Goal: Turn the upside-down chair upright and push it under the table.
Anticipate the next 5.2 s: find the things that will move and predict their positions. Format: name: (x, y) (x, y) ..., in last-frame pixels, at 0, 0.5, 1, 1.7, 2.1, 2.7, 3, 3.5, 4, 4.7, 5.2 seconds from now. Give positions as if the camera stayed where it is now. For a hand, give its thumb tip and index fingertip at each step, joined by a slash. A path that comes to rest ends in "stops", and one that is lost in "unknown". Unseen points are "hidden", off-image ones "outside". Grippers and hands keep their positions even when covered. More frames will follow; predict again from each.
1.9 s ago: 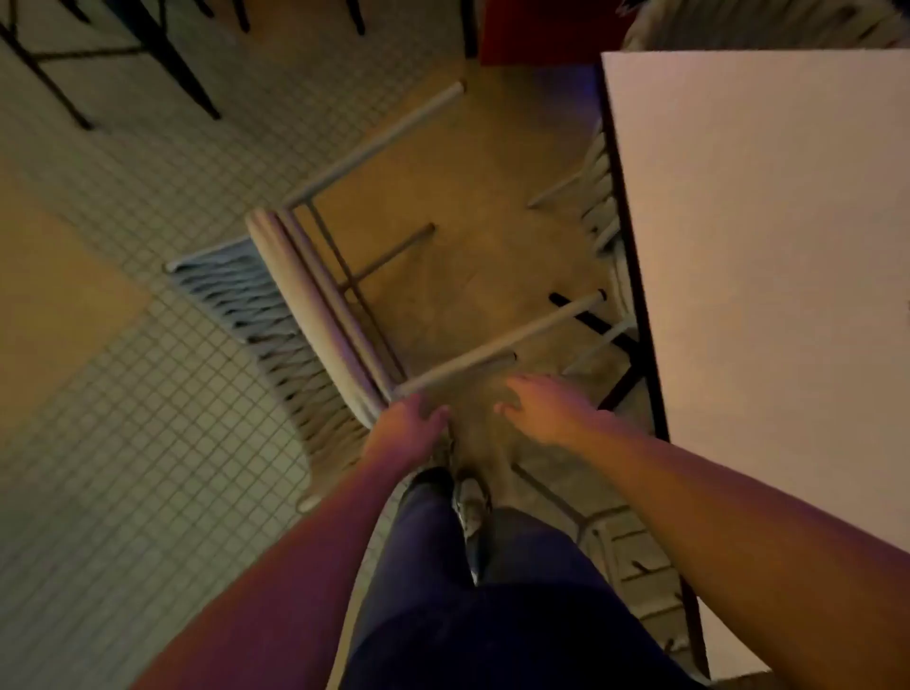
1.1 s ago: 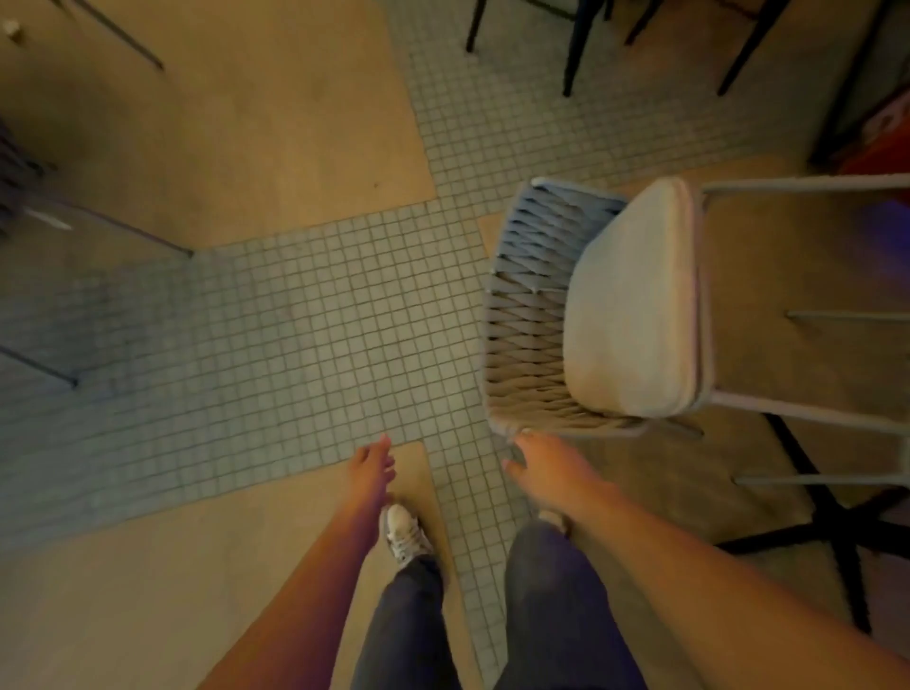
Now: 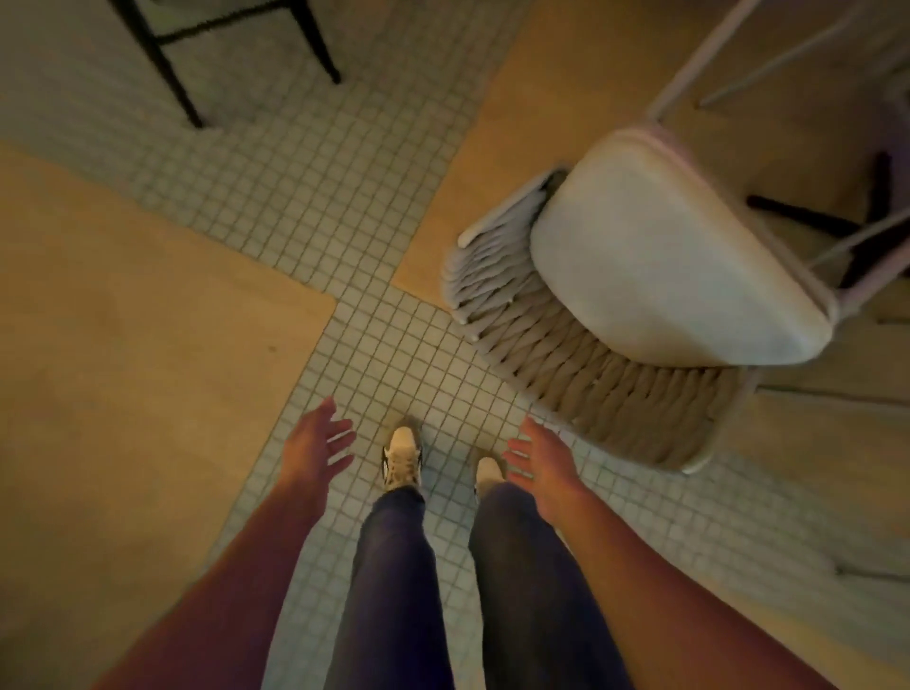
woven chair with seat cushion: (647, 285) (647, 285) (647, 285) (600, 291) (615, 297) (706, 285) (744, 253) (789, 220) (826, 176) (828, 192) (830, 242)
left hand: (332, 403)/(340, 405) (473, 348)/(471, 361) (506, 347)/(502, 360) (495, 338)/(484, 333) (487, 356)/(472, 355) (486, 357)/(455, 369) (543, 292)/(492, 269) (639, 288)/(642, 261) (677, 243)/(691, 227) (642, 258)/(683, 271) (667, 285)/(694, 292)
right hand: (524, 421)/(515, 430) (572, 438)/(557, 436) (558, 427)/(546, 424) (557, 392)/(550, 400) (558, 424)/(555, 430) (598, 481)/(586, 497) (680, 435)/(687, 464) (743, 361)/(770, 347) (763, 306)/(765, 304) (724, 325)/(725, 296) (695, 369)/(704, 343)

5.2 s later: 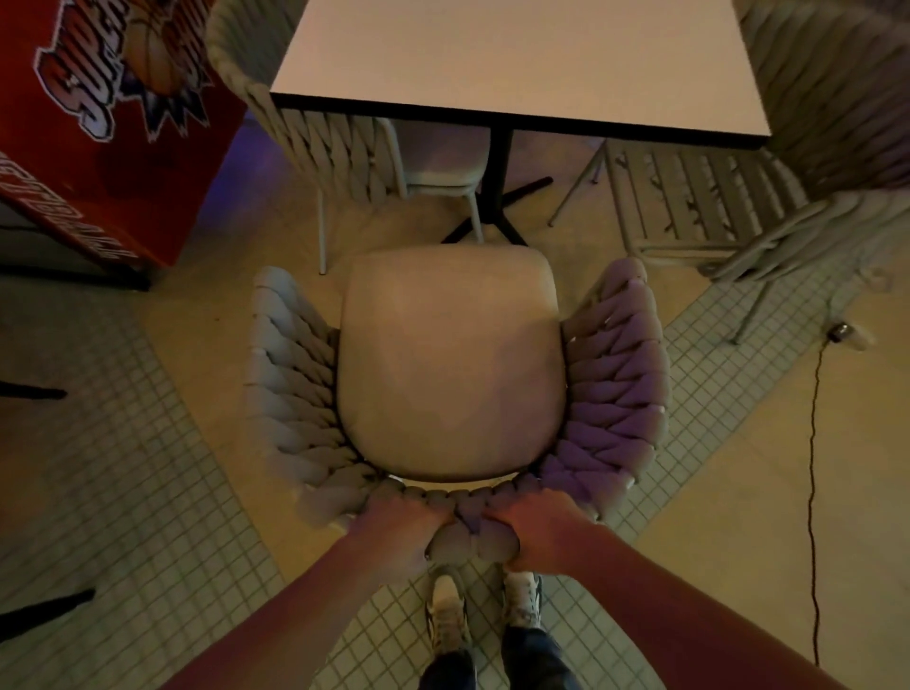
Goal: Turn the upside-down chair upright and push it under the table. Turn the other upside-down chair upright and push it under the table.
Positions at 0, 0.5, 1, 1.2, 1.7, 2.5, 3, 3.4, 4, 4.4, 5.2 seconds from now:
woven chair with seat cushion: (452, 398) (464, 404) (467, 397) (472, 392) (499, 365) (518, 326) (518, 311) (520, 311) (511, 311) (509, 310) (665, 220)
left hand: (426, 543)/(444, 508) (436, 484)/(424, 427) (293, 382)/(270, 321) (291, 372)/(271, 315) (328, 335)/(308, 286) (363, 280)/(341, 231) (363, 267)/(341, 218) (363, 266)/(341, 215) (363, 266)/(340, 219) (359, 267)/(337, 219) (766, 299)/(737, 286)
right hand: (506, 564)/(490, 522) (530, 469)/(526, 420) (645, 381)/(638, 325) (654, 369)/(660, 313) (674, 354)/(690, 292) (690, 311)/(707, 249) (682, 292)/(700, 232) (681, 290)/(699, 232) (678, 297)/(698, 235) (680, 297)/(694, 236) (858, 328)/(854, 329)

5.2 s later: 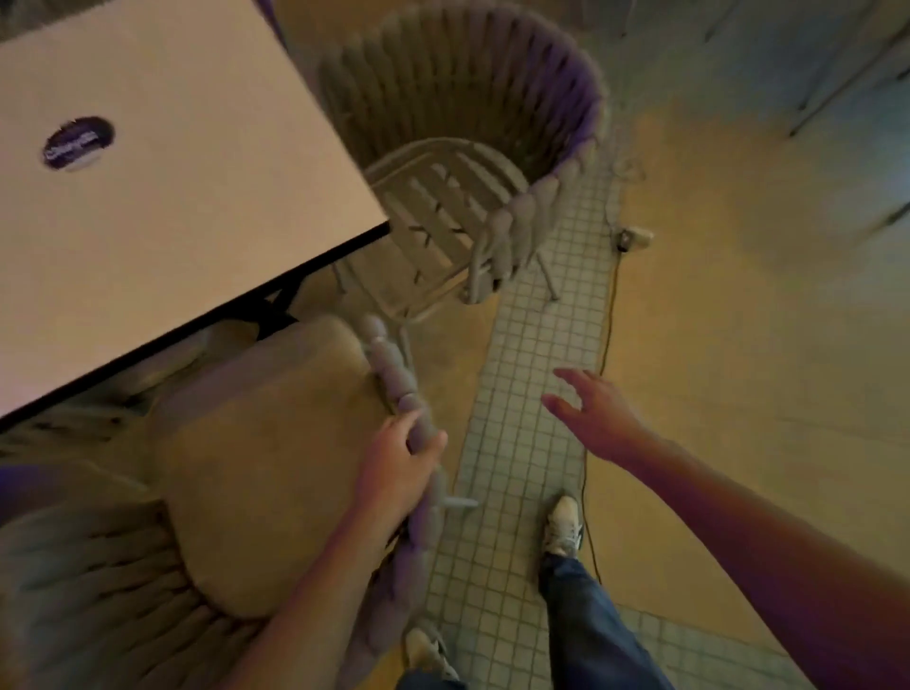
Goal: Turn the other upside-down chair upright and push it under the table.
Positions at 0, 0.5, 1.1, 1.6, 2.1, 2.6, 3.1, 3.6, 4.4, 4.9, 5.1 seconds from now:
woven chair with bare slatted seat: (455, 192) (455, 192) (455, 192) (455, 192) (455, 192) (473, 175) (471, 196) (457, 162) (433, 159) (437, 152) (423, 166)
left hand: (444, 431)/(428, 409) (607, 238)/(582, 241) (630, 6)/(634, 15) outside/(566, 3) (456, 24)/(453, 50) (521, 122)/(521, 144) (537, 197)/(545, 226) (509, 158)/(512, 183) (474, 152)/(476, 176) (458, 118)/(460, 148) (434, 57)/(425, 90)
right hand: (542, 392)/(554, 369) (705, 240)/(701, 242) outside/(721, 12) outside outside (407, 4)/(383, 13) (382, 37)/(346, 28) (380, 5)/outside outside (372, 0)/outside outside

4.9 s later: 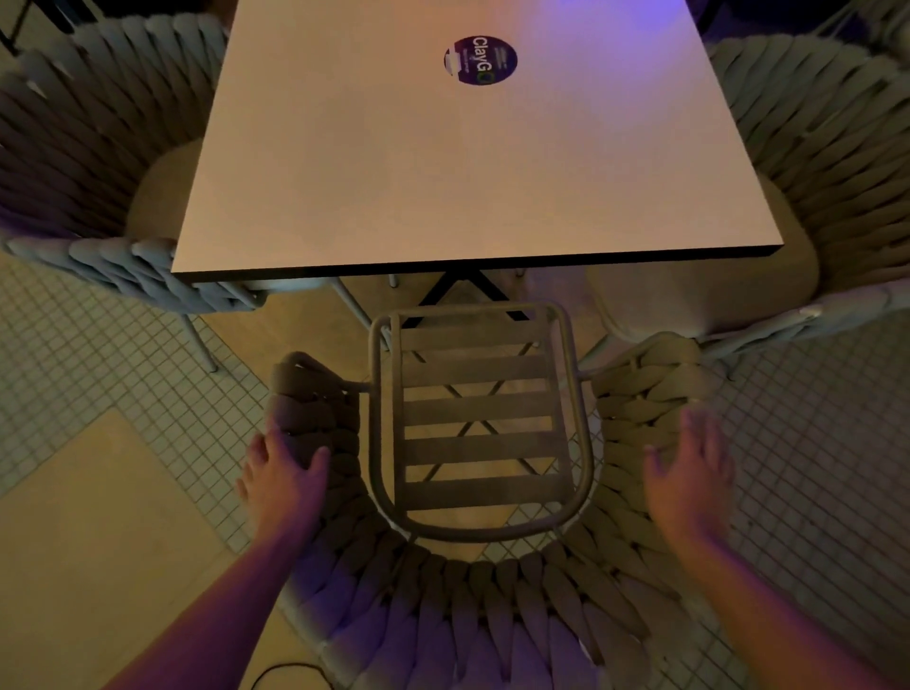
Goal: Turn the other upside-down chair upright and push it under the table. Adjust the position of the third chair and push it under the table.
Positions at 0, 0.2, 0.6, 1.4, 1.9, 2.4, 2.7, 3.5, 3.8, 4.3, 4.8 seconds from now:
woven chair with bare slatted seat: (481, 477) (573, 406) stops
woven chair with seat cushion: (803, 242) (803, 242) (803, 242) (803, 242) (803, 242) (803, 242) (803, 242) (779, 203) (780, 202) (815, 171) (801, 143)
left hand: (325, 449)/(273, 423) (401, 452)/(368, 417) (712, 480)/(673, 452) outside outside (904, 277)/(865, 312) (852, 242)/(805, 282) (857, 289)/(842, 324) (854, 291)/(845, 328) (887, 244)/(874, 276) (843, 212)/(822, 240)
right hand: (648, 448)/(688, 411) (640, 459)/(668, 430) (816, 551)/(826, 527) outside outside outside (885, 78)/(853, 63) (767, 58)/(734, 35) (756, 62)/(727, 38) (792, 36)/(762, 13) (781, 17)/outside

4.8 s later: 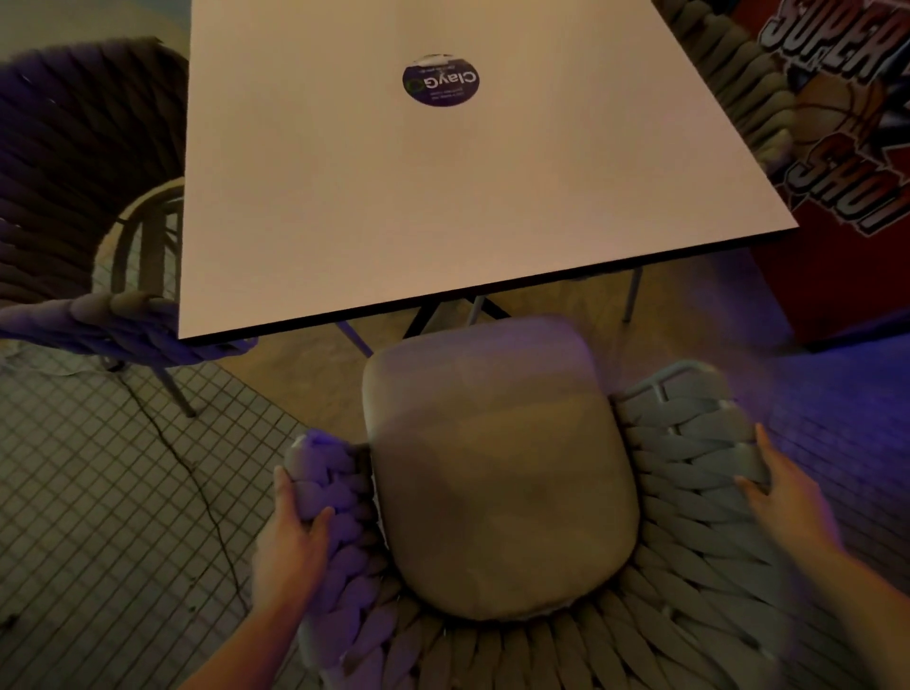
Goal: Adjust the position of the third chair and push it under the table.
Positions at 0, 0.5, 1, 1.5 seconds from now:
woven chair with seat cushion: (509, 519) (520, 499) (517, 495) (517, 492)
left hand: (329, 509)/(278, 468) (342, 485)/(291, 447) (333, 480)/(281, 442) (349, 458)/(304, 422)
right hand: (735, 481)/(759, 428) (736, 461)/(762, 410) (734, 453)/(755, 403) (689, 434)/(730, 401)

